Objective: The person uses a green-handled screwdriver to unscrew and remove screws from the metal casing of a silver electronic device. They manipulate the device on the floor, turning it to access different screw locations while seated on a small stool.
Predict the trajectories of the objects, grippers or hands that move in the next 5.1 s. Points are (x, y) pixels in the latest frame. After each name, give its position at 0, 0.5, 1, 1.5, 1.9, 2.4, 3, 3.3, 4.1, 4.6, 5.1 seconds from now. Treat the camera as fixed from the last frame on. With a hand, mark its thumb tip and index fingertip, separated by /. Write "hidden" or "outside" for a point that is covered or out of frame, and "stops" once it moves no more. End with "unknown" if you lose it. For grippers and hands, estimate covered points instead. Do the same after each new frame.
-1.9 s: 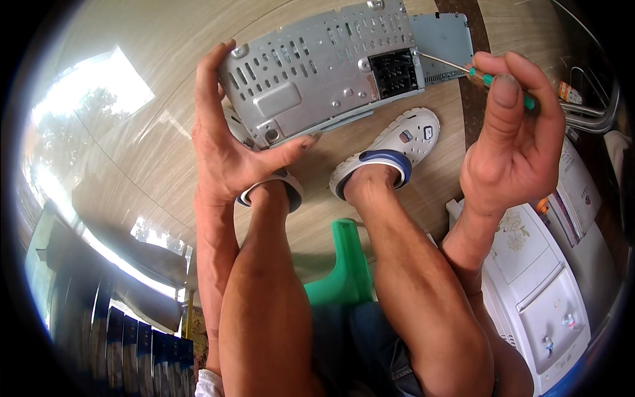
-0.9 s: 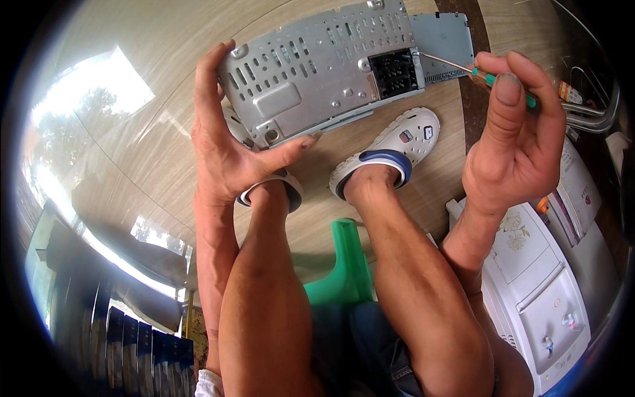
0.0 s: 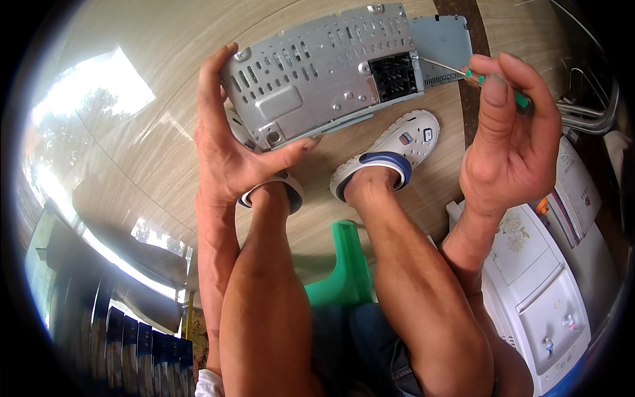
silver metal car stereo: (321, 76) (321, 78) (325, 75) (322, 82) (320, 81) (324, 63) (322, 66) (319, 66) (319, 63) stops
green-handled screwdriver: (475, 77) (477, 75) (481, 75) (499, 78) (474, 75) (478, 68) (460, 61) (452, 57) (411, 97) (412, 104) (442, 132)
small silver screw: (418, 57) (418, 62) (421, 59) (416, 56) (394, 65) (396, 57) (372, 62) (364, 64) (352, 67) (356, 71) (412, 54)
left hand: (314, 143)/(226, 46) (315, 145)/(225, 47) (312, 145)/(228, 47) (310, 133)/(245, 52) (293, 89)/(312, 54) (356, 81)/(362, 39) (371, 79)/(371, 47) (361, 71)/(365, 50) (341, 77)/(346, 58) (345, 75)/(351, 59) (349, 72)/(359, 49)
right hand: (483, 76)/(505, 51) (479, 66)/(502, 51) (488, 66)/(516, 62) (543, 77)/(542, 65) (525, 67)/(512, 53) (530, 66)/(513, 49) (516, 52)/(494, 37) (514, 48)/(490, 32) (360, 73)/(368, 60) (366, 78)/(371, 67) (420, 53)/(418, 56)

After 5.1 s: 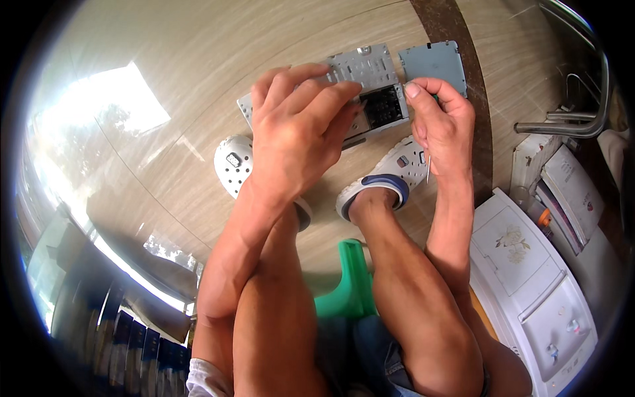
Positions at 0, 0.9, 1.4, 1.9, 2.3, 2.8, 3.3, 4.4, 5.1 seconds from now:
green-handled screwdriver: (430, 154) (438, 102) (435, 117) (435, 116) (434, 116) (437, 109) (442, 106) hidden (437, 112)

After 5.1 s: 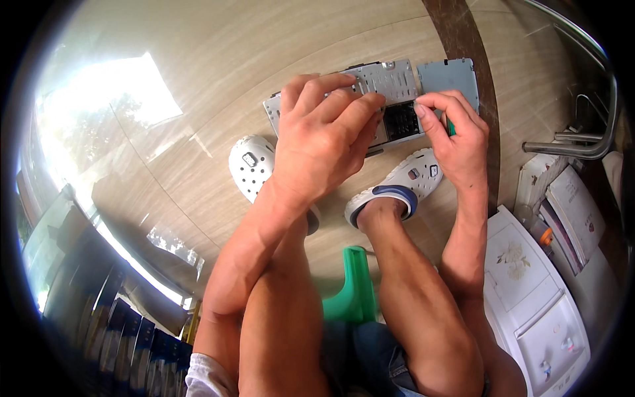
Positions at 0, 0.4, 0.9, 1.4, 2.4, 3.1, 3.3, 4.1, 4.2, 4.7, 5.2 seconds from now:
green-handled screwdriver: (451, 128) (452, 126) (448, 126) hidden hidden (454, 129) (486, 132) (463, 127) stops
right hand: (421, 107)/(424, 100) (419, 108)/(425, 101) (427, 107)/(431, 102) (417, 114)/(422, 108) (416, 110)/(424, 106) (453, 109)/(451, 90) (490, 125)/(495, 102) (474, 138)/(491, 111) (474, 138)/(489, 110) (473, 133)/(487, 107) (468, 133)/(484, 109)

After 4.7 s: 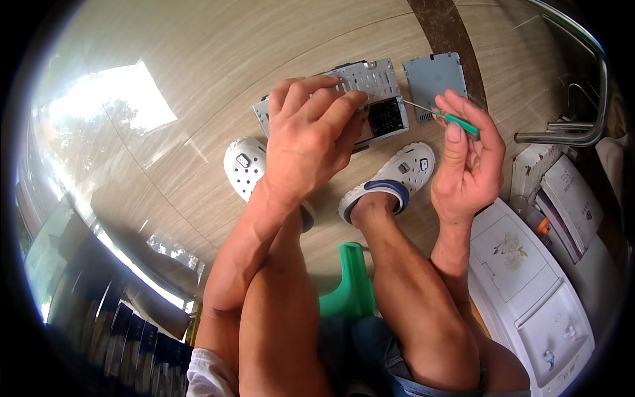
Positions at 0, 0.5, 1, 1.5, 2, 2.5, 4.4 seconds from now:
right hand: (452, 124)/(464, 98) (447, 124)/(461, 100) (433, 111)/(455, 83) (434, 117)/(459, 79) (444, 115)/(457, 78) (441, 111)/(458, 75) (429, 108)/(451, 69)

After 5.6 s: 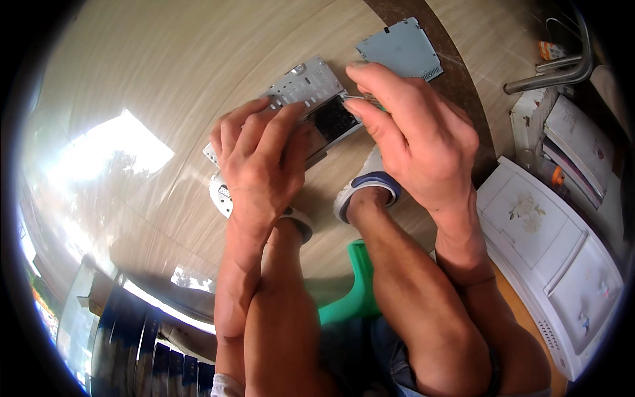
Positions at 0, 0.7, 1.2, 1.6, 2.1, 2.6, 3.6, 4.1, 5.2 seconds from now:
green-handled screwdriver: (369, 101) (379, 105) (443, 93) (472, 89) (406, 77) (405, 71) (396, 91) (402, 86) (396, 79)
left hand: (300, 130)/(299, 109) (304, 129)/(303, 109) (309, 145)/(293, 110) (322, 153)/(302, 102) (324, 151)/(302, 100) (332, 151)/(304, 97) (333, 151)/(309, 96) (333, 149)/(313, 97) (340, 148)/(319, 98)
right hand: (363, 103)/(358, 72) (361, 100)/(366, 89) (327, 140)/(339, 128) (455, 83)/(450, 72) (405, 80)/(401, 70) (408, 79)/(405, 71) (399, 95)/(391, 83) (399, 90)/(394, 78) (350, 83)/(357, 70)

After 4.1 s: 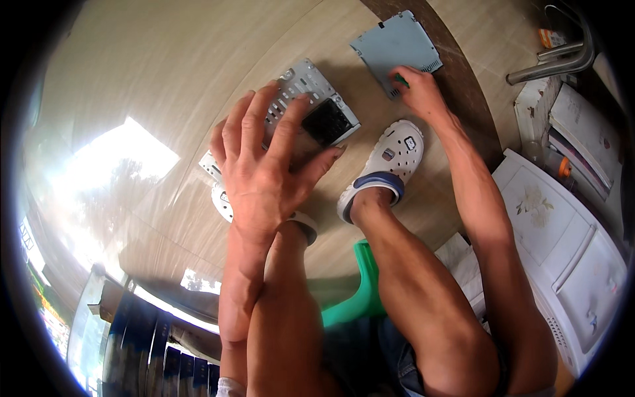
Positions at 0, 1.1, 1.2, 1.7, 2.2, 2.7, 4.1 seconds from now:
green-handled screwdriver: (400, 79) (389, 73) (392, 72) (389, 77) (377, 74) (378, 87) (376, 82)
right hand: (398, 83)/(391, 72) (341, 81)/(348, 66) (341, 82)/(347, 67) (342, 86)/(345, 71) (338, 83)/(341, 68) (342, 82)/(346, 66) (342, 82)/(347, 76)

